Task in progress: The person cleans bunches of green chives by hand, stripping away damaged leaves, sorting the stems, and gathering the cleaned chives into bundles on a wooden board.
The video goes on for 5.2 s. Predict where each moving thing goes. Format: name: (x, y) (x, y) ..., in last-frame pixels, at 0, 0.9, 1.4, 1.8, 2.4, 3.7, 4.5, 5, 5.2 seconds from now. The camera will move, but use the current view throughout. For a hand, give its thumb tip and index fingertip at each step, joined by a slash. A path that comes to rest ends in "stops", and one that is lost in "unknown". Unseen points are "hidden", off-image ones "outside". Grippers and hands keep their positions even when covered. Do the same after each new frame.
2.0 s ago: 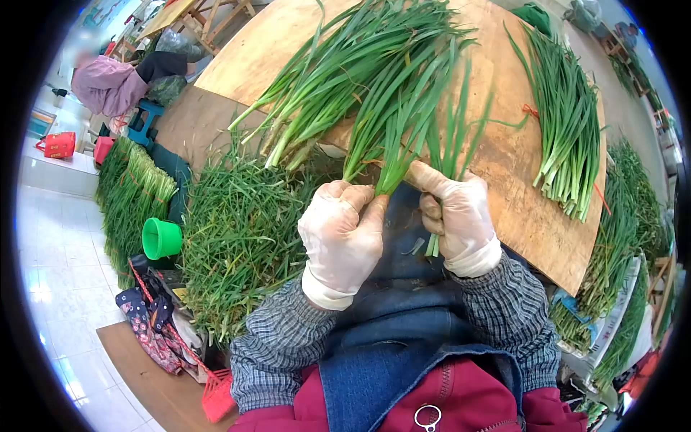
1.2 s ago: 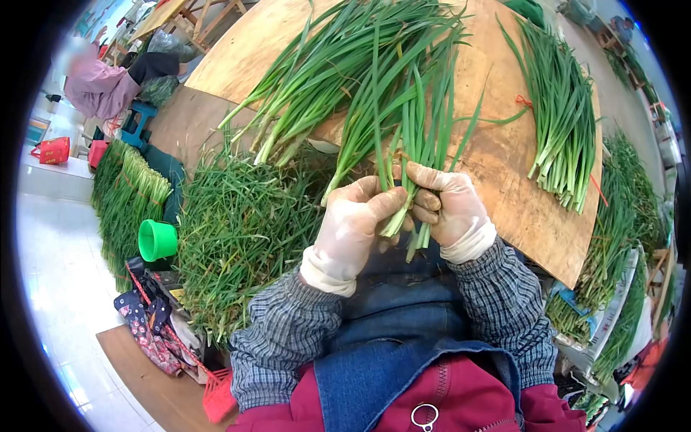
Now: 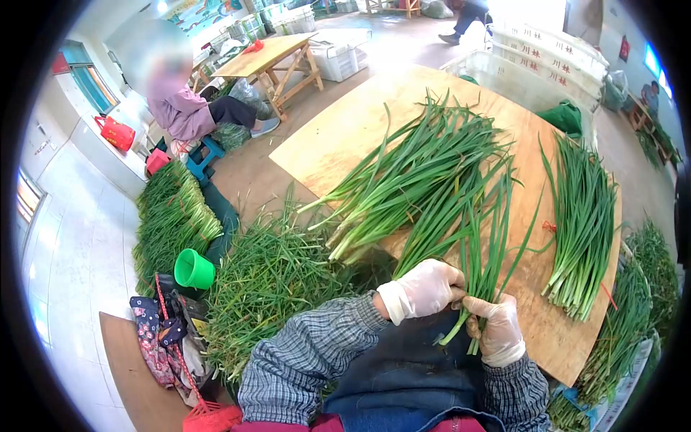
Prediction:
bunch of green chives: (483, 259) (467, 270) (480, 263) (481, 261) (488, 250) (473, 270) (473, 271) (482, 271) (470, 270)
left hand: (461, 294)/(464, 287) (435, 303)/(437, 308) (395, 304)/(398, 303) (368, 320)/(364, 317) (288, 328)/(285, 321) (435, 308)/(428, 310) (422, 304)/(422, 307) (395, 297)/(399, 299) (436, 310)/(441, 314)
right hand: (470, 302)/(464, 295) (459, 284)/(445, 283) (470, 280)/(469, 282) (478, 285)/(465, 282) (475, 274)/(459, 271) (458, 295)/(455, 297) (449, 295)/(454, 298) (469, 293)/(468, 295) (461, 294)/(456, 299)

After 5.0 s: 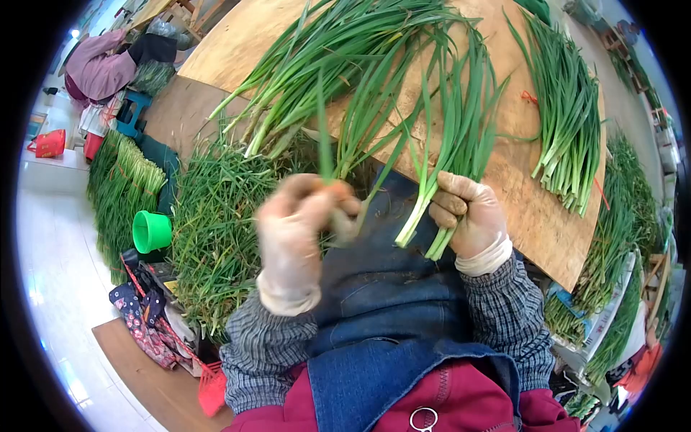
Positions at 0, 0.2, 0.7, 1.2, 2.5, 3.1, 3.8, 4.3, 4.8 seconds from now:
bunch of green chives: (459, 140) (441, 137) (445, 141) (443, 147) (440, 128) (435, 117) (461, 122) (465, 133) (449, 86)
left hand: (334, 189)/(343, 192) (402, 201)/(410, 206) (399, 200)/(405, 213) (415, 202)/(419, 211) (346, 173)/(347, 173) (325, 217)/(327, 216) (238, 243)/(246, 244) (388, 192)/(382, 185) (251, 221)/(241, 203)
right hand: (445, 172)/(444, 175) (434, 174)/(428, 182) (440, 180)/(429, 182) (437, 190)/(425, 192) (412, 160)/(404, 158) (414, 158)/(411, 164) (445, 161)/(444, 161) (456, 179)/(439, 173) (445, 128)/(426, 124)

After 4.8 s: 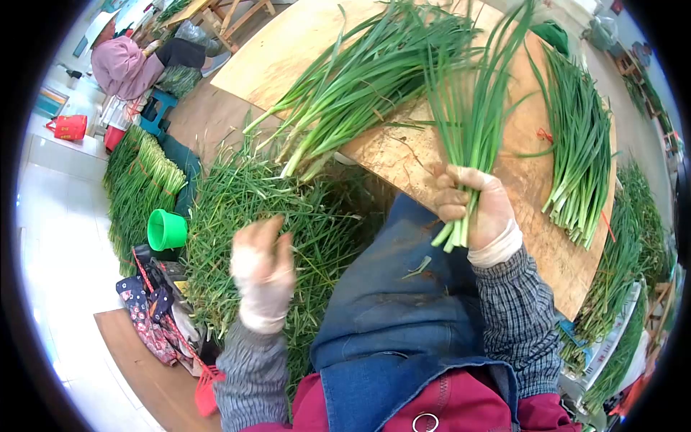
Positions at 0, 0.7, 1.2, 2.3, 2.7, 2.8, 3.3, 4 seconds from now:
bunch of green chives: (473, 130) (456, 134) (549, 126) (503, 146) (495, 144) stops
small bunch of green chives: hidden hidden hidden hidden (348, 119) (365, 126) (397, 174) (418, 166)
left hand: (282, 237)/(275, 220) (311, 133)/(317, 135) (299, 206)/(296, 192) (187, 197)/(186, 193) (309, 165)/(302, 165) (325, 185)/(319, 182) (371, 218)/(380, 231) (294, 266)/(296, 264)
right hand: (466, 168)/(449, 163) (441, 169)/(431, 165) (558, 139)/(534, 132) (497, 181)/(485, 186) (463, 204)/(449, 201) (421, 200)/(410, 203) (389, 209)/(376, 206) (416, 186)/(411, 188)

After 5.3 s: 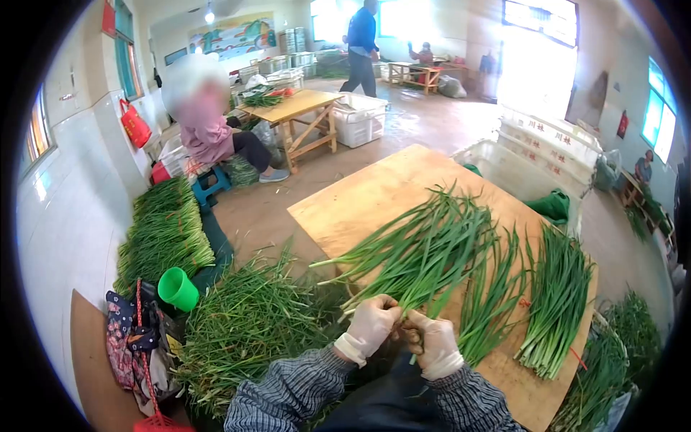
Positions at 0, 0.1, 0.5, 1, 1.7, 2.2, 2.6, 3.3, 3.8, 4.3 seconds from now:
small bunch of green chives: (423, 289) (430, 290) (426, 293) (405, 307) (417, 316) (422, 318) (427, 317) (429, 316) (479, 320) (461, 310)
left hand: (400, 306)/(399, 307) (402, 310)/(401, 309) (387, 311)/(391, 309) (317, 335)/(315, 328) (382, 334)/(381, 337) (397, 338)/(396, 338) (354, 338)/(355, 339) (386, 344)/(387, 345) (370, 319)/(372, 309) (316, 300)/(318, 299)
right hand: (414, 312)/(410, 319) (413, 310)/(414, 319) (410, 306)/(406, 311) (390, 320)/(385, 321) (406, 326)/(400, 329) (410, 329)/(406, 329) (418, 321)/(412, 321) (415, 324)/(411, 329) (467, 319)/(455, 315) (452, 319)/(441, 314)

